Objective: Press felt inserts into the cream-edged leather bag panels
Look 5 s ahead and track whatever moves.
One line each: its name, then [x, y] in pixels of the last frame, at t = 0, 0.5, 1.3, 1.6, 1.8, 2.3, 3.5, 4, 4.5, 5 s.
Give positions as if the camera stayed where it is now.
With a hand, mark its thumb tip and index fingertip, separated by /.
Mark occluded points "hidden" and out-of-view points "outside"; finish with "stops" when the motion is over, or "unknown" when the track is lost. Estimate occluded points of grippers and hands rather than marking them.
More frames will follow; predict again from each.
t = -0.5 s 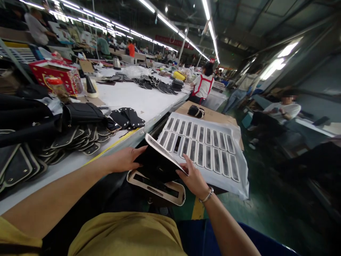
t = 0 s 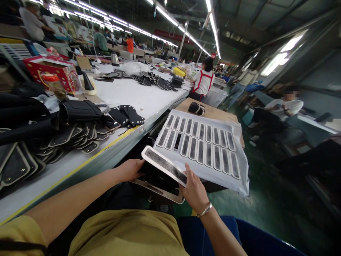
cream-edged panel with grey felt: [165, 165] [162, 171] [155, 181] [156, 183] [156, 182] [156, 184] [157, 180] stops
black leather bag body with cream lining: [157, 186] [158, 189] [155, 190] [155, 192] [154, 192] [155, 195] [158, 189] [156, 189] stops
left hand: [143, 174]/[146, 167] [140, 178]/[139, 172] [131, 172]/[130, 170] [132, 174]/[132, 170] [132, 176]/[131, 169] [133, 166]/[134, 168] [127, 178]/[133, 174] [129, 178]/[139, 161] [132, 183]/[131, 182] [133, 182]/[130, 185]
right hand: [183, 182]/[186, 164] [180, 188]/[180, 169] [171, 195]/[167, 179] [173, 196]/[168, 181] [176, 196]/[167, 180] [176, 200]/[167, 184] [171, 190]/[165, 179] [171, 193]/[165, 179] [169, 193]/[165, 180] [171, 196]/[164, 181]

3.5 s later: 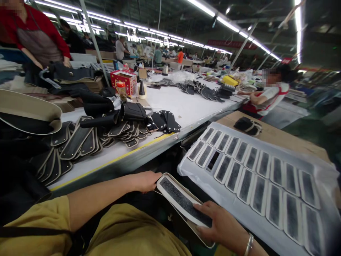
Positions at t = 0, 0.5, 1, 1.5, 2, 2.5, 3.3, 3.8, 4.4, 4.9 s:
cream-edged panel with grey felt: [184, 202] [183, 202] [182, 202] [181, 201] [181, 204] [181, 203] [179, 200] [178, 199] stops
black leather bag body with cream lining: [180, 211] [180, 209] [179, 209] [179, 207] [178, 207] [178, 207] [176, 206] [176, 202] stops
left hand: [154, 186]/[160, 184] [156, 186]/[169, 172] [157, 193]/[156, 192] [159, 194]/[156, 195] [157, 193]/[156, 196] [157, 197]/[166, 193] [157, 199]/[157, 200] [171, 215]/[171, 214] [170, 216]/[169, 216] [172, 219]/[173, 219]
right hand: [199, 226]/[194, 205] [198, 228]/[193, 205] [195, 227]/[192, 206] [197, 232]/[191, 208] [196, 236]/[190, 210] [194, 232]/[190, 209] [193, 232]/[190, 208] [191, 233]/[190, 210] [191, 235]/[190, 211] [188, 231]/[190, 212]

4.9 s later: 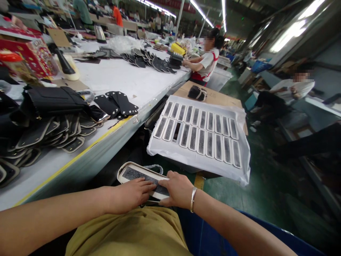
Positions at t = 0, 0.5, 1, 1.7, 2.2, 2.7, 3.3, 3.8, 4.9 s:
cream-edged panel with grey felt: [145, 182] [152, 184] [151, 183] [151, 184] [156, 184] [159, 186] [152, 184] stops
black leather bag body with cream lining: [144, 184] [151, 187] [151, 185] [152, 184] [156, 185] [160, 185] [153, 183] [151, 183] [149, 186]
left hand: [144, 201]/[146, 200] [138, 206]/[148, 200] [137, 206]/[144, 201] [136, 205]/[146, 203] [145, 204]/[151, 200] [155, 208]/[166, 196] [160, 198]/[174, 190] [158, 193]/[173, 190] [152, 200]/[173, 189]
right hand: [160, 202]/[160, 185] [182, 178]/[179, 175] [176, 184]/[172, 180] [178, 182]/[180, 189] [184, 182]/[188, 187] [189, 187]/[195, 189] [183, 182]/[190, 187] [184, 193]/[190, 203] [164, 206]/[163, 208]

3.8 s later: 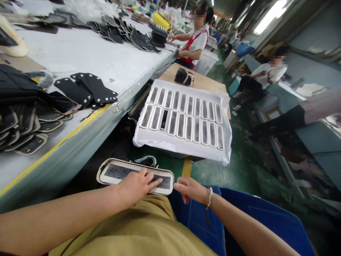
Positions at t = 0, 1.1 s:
left hand: [145, 186]/[161, 180] [140, 193]/[161, 179]
right hand: [172, 182]/[178, 190] [153, 197]/[152, 199]

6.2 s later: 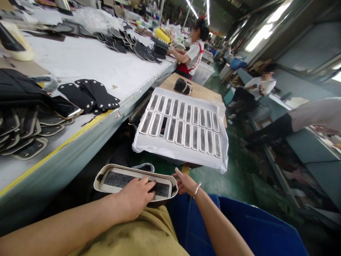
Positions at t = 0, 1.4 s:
left hand: [146, 208]/[153, 196] [105, 170]/[100, 182]
right hand: [170, 173]/[169, 178] [169, 185]/[167, 191]

